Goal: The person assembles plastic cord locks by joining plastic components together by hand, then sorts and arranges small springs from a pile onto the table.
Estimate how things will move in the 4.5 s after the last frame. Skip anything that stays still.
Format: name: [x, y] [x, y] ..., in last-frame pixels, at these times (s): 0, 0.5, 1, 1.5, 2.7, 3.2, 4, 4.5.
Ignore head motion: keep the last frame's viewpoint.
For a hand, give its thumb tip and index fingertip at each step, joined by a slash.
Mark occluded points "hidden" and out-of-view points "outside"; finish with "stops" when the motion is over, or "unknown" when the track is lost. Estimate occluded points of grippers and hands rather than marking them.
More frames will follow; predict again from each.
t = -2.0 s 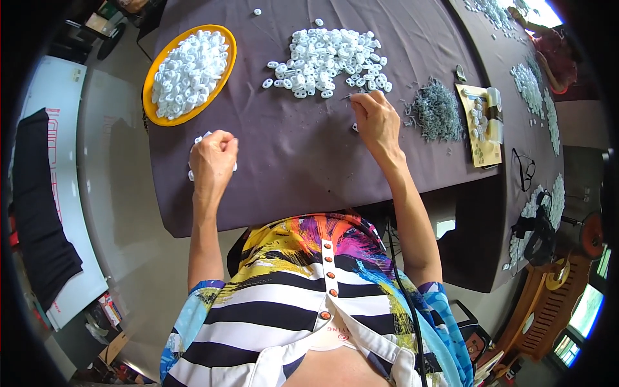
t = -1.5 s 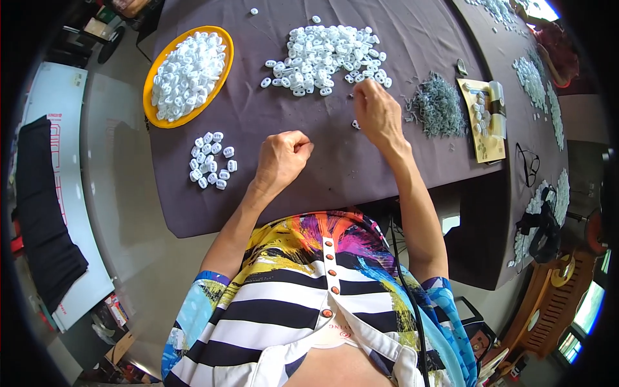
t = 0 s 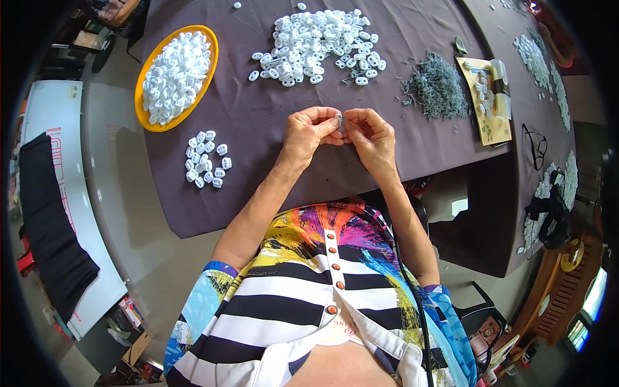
white cord lock plunger: [339, 120] [341, 122] [340, 122] [342, 123] [309, 110] [319, 113] [327, 120] [327, 115]
white oval cord lock shell: hidden hidden hidden hidden [321, 80] [336, 104] [332, 114] [332, 110]
small metal spring: [342, 126] [344, 128] [343, 128] [344, 127] [314, 110] [324, 112] hidden hidden
left hand: [336, 118]/[340, 112] [339, 118]/[343, 117] [340, 117]/[343, 116] [342, 119]/[343, 118] [308, 108]/[310, 108] [319, 113]/[319, 112] [324, 118]/[326, 117] [325, 112]/[328, 112]
right hand: [347, 123]/[345, 116] [348, 123]/[346, 117] [346, 124]/[346, 118] [346, 123]/[346, 114] [322, 69]/[326, 68] [338, 105]/[337, 99] [338, 115]/[334, 107] [334, 117]/[331, 105]

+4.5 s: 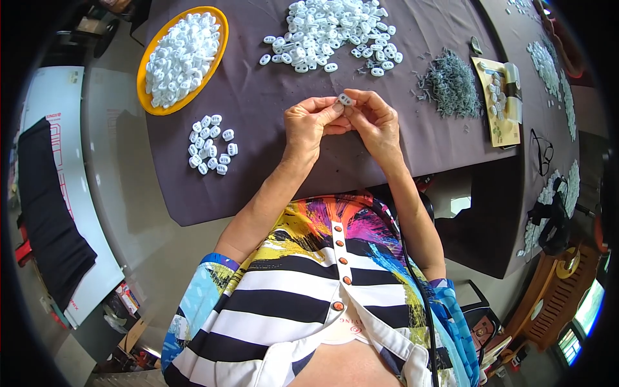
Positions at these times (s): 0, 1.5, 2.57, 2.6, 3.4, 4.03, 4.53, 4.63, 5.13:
white oval cord lock shell: [345, 100] [345, 111] stops
left hand: [338, 101]/[341, 101] [338, 104]/[344, 107] [340, 104]/[346, 111] [339, 104]/[346, 111] [340, 107]/[346, 114] [337, 105]/[344, 114] [336, 104]/[343, 111] stops
right hand: [347, 107]/[345, 95] [342, 120]/[340, 103] stops

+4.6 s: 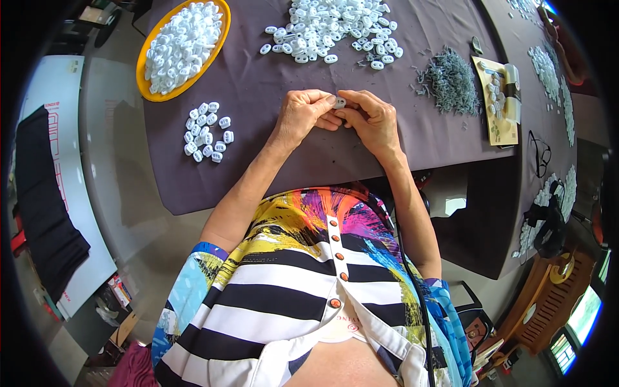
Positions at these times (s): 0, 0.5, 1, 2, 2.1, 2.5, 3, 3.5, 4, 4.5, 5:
right hand: [341, 111]/[340, 93] [343, 109]/[342, 94] [344, 103]/[346, 89] [339, 104]/[337, 91] [339, 105]/[338, 93] [342, 106]/[339, 92] [339, 109]/[341, 94] [340, 107]/[341, 94] [341, 108]/[341, 95] [341, 105]/[339, 98] [344, 98]/[339, 98]

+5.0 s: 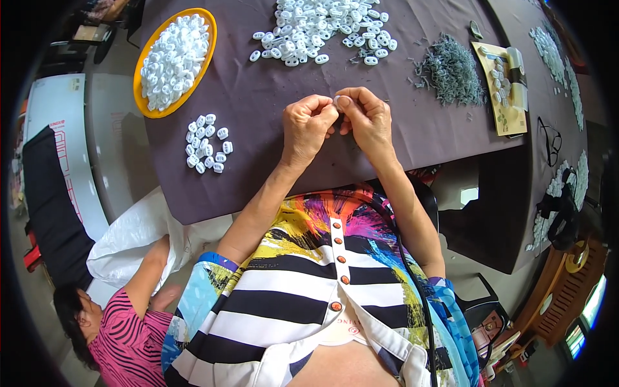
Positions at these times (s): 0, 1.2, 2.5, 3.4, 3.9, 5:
right hand: [340, 99]/[335, 98] [342, 104]/[343, 92] [336, 113]/[334, 96] [340, 113]/[333, 96] [336, 113]/[334, 98] [364, 102]/[359, 83]

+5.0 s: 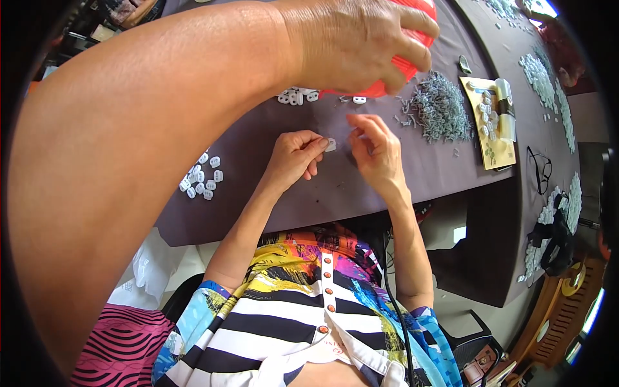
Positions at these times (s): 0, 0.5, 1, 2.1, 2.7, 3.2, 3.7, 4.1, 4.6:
white oval cord lock shell: [330, 145] [331, 146] [328, 143] [326, 139] [322, 138] [327, 143] [326, 148] [337, 140] [405, 135]
left hand: [327, 142]/[326, 150] [329, 142]/[328, 153] [324, 139]/[326, 149] [320, 137]/[324, 146] [315, 133]/[321, 145] [320, 135]/[323, 152] [319, 139]/[321, 157] [329, 132]/[329, 149] [369, 143]/[368, 152]
right hand: [350, 140]/[346, 121] [351, 116]/[348, 97] [357, 110]/[356, 100] [327, 142]/[326, 147] [325, 145]/[327, 147] [321, 152]/[319, 135] [320, 154]/[320, 142] [329, 146]/[331, 131] [412, 141]/[411, 133]

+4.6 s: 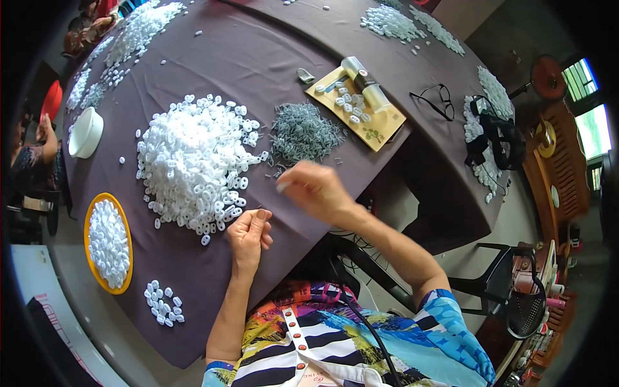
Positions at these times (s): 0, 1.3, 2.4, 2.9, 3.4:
left hand: [262, 210]/[268, 216] [277, 226]/[278, 228] [277, 230]/[278, 231] stops
right hand: [292, 185]/[285, 182] [303, 141]/[300, 140] [354, 86]/[353, 83] [330, 78]/[331, 77] [327, 82]/[325, 81]

